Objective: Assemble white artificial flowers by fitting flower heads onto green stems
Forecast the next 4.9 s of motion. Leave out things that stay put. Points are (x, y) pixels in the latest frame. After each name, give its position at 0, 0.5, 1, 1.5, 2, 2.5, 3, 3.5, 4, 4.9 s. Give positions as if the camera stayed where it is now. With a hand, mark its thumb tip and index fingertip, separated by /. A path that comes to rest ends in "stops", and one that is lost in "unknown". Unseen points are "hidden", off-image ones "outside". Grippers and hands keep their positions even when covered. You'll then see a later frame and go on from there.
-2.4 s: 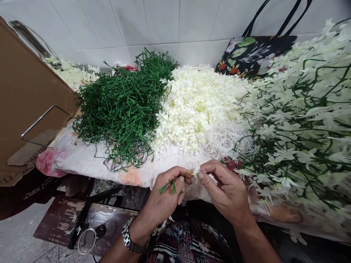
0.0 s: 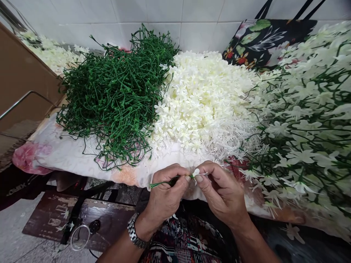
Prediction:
green branched plastic stem: (169, 182) (168, 182) (167, 179) (169, 181) (170, 182) (171, 182) (170, 185) (171, 186) (161, 188) (185, 152)
white flower head: (196, 173) (193, 172) (194, 177) (196, 179) (197, 178) (197, 179) (196, 179) (195, 177) (191, 197) hidden
left hand: (189, 175)/(193, 185) (188, 174)/(192, 183) (189, 174)/(190, 180) (188, 176)/(191, 185) (188, 176)/(194, 185) (187, 176)/(194, 185) (188, 175)/(195, 185) (187, 176)/(195, 187) (177, 172)/(185, 172) (186, 150)/(193, 151)
right hand: (198, 174)/(196, 177) (196, 174)/(194, 178) (204, 182)/(199, 179) (205, 180)/(197, 181) (207, 178)/(198, 180) (205, 179)/(198, 179) (202, 178)/(199, 182) (200, 177)/(196, 182) (207, 201)/(201, 201) (210, 158)/(204, 160)

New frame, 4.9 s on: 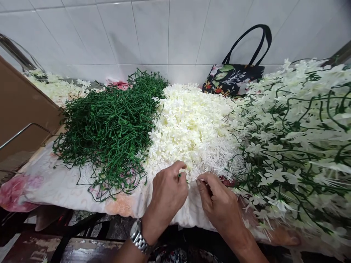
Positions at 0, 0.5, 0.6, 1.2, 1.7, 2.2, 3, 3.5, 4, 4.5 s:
green branched plastic stem: (179, 176) (184, 174) (174, 178) (159, 201) (156, 208) (164, 207) (178, 220) (180, 223) (179, 217) (178, 213)
white flower head: hidden hidden hidden (188, 220) (183, 224) (185, 226) (187, 242) (185, 245) (182, 234) (183, 229)
white flower head: hidden hidden (189, 174) (186, 202) (186, 202) (196, 203) (190, 210) (190, 212) (186, 206) (186, 202)
thin white stamen piece: (197, 180) (204, 180) (205, 183) (193, 203) (190, 205) hidden hidden hidden hidden hidden
left hand: (180, 174)/(187, 174) (186, 170)/(192, 175) (188, 173)/(192, 177) (189, 201)/(186, 199) (182, 200)/(185, 207) (181, 200)/(184, 205) (187, 208)/(192, 219) (182, 211)/(193, 219) (182, 205)/(192, 218) (180, 201)/(187, 210)
right hand: (203, 181)/(197, 183) (209, 182)/(204, 184) (209, 184)/(205, 186) (195, 203)/(189, 210) (192, 204)/(190, 200) (195, 202)/(195, 209) (198, 209)/(195, 215) (198, 214)/(193, 220) (192, 205)/(189, 212) (189, 202)/(186, 204)

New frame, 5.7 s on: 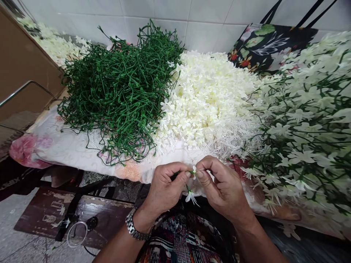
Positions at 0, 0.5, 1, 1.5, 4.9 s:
left hand: (190, 172)/(195, 182) (187, 171)/(189, 184) (187, 170)/(189, 179) (189, 173)/(194, 182) (146, 158)/(151, 162)
right hand: (198, 169)/(198, 176) (197, 168)/(195, 176) (194, 171)/(193, 173) (201, 176)/(197, 179) unknown

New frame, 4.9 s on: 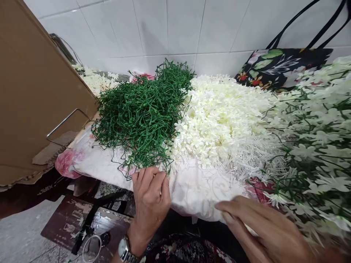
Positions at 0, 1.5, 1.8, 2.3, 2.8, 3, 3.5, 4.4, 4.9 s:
green branched plastic stem: hidden (208, 199) (204, 194) (190, 172) (204, 169) (203, 170) (188, 184) (178, 201) (188, 201)
white flower head: hidden hidden hidden hidden hidden hidden (196, 181) (195, 190) (204, 188)
thin white stamen piece: hidden hidden hidden hidden (224, 166) hidden hidden (212, 183) (218, 187)
left hand: (163, 175)/(167, 179) (193, 202)/(215, 185) (194, 195)/(210, 202) (184, 170)/(193, 176) (195, 169)/(202, 172) (192, 171)/(200, 175) (192, 174)/(196, 180) (197, 182)/(189, 184) (204, 179)/(196, 183)

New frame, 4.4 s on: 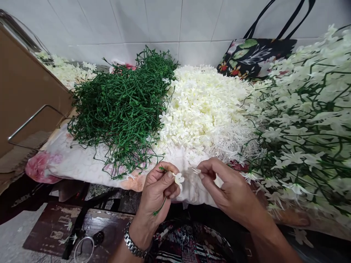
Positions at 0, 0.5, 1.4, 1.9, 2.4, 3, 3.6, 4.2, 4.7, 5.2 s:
green branched plastic stem: (163, 191) (172, 190) (169, 199) (168, 200) (168, 201) (183, 184) (185, 185) (183, 186) (178, 185) (175, 211)
white flower head: (179, 179) (187, 176) (185, 184) (183, 185) (186, 184) (195, 186) (191, 184) (189, 181) (183, 181) (188, 184)
thin white stamen piece: (195, 170) (199, 174) (189, 184) (186, 186) (190, 185) (198, 187) hidden hidden hidden (194, 185)
left hand: (180, 171)/(173, 174) (186, 168)/(180, 172) (188, 179)/(181, 182) (190, 183)/(183, 184) (187, 182)/(183, 185) (182, 184)/(194, 181) (184, 184)/(186, 195) (184, 183)/(187, 193) (180, 182)/(183, 191) (184, 184)/(183, 192)
right hand: (203, 172)/(198, 175) (197, 174)/(196, 176) (192, 186)/(189, 189) (190, 188)/(185, 191) (187, 189)/(183, 178) (197, 185)/(194, 187) (196, 183)/(192, 188) (194, 179)/(190, 188) (188, 179)/(184, 186) (196, 186)/(193, 182)

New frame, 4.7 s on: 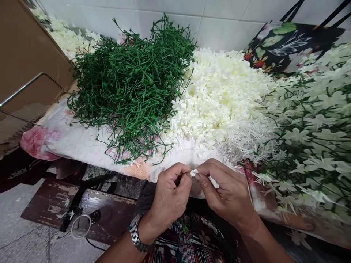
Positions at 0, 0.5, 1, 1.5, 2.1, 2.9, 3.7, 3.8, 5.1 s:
green branched plastic stem: (188, 177) (183, 203) (191, 197) (184, 171) (183, 178) (175, 166) (170, 163) (171, 164) (184, 171)
white flower head: (194, 173) (200, 178) (197, 176) (191, 170) (189, 174) (170, 163) (168, 161) (168, 162) (179, 169)
white flower head: hidden hidden hidden hidden hidden hidden (191, 167) (192, 167) (205, 178)
left hand: (190, 174)/(193, 184) (195, 177)/(193, 185) (194, 176)/(197, 187) (186, 169)/(188, 173) (196, 180)/(187, 175) (193, 163)/(185, 166) (189, 167)/(171, 177) (189, 167)/(172, 176) (213, 176)/(197, 180)
right hand: (200, 172)/(195, 179) (211, 181)/(208, 176) (205, 176)/(200, 181) (212, 189)/(208, 177) (215, 187)/(203, 188) (206, 147)/(202, 154) (211, 159)/(204, 164) (208, 159)/(204, 166) (216, 176)/(212, 178)

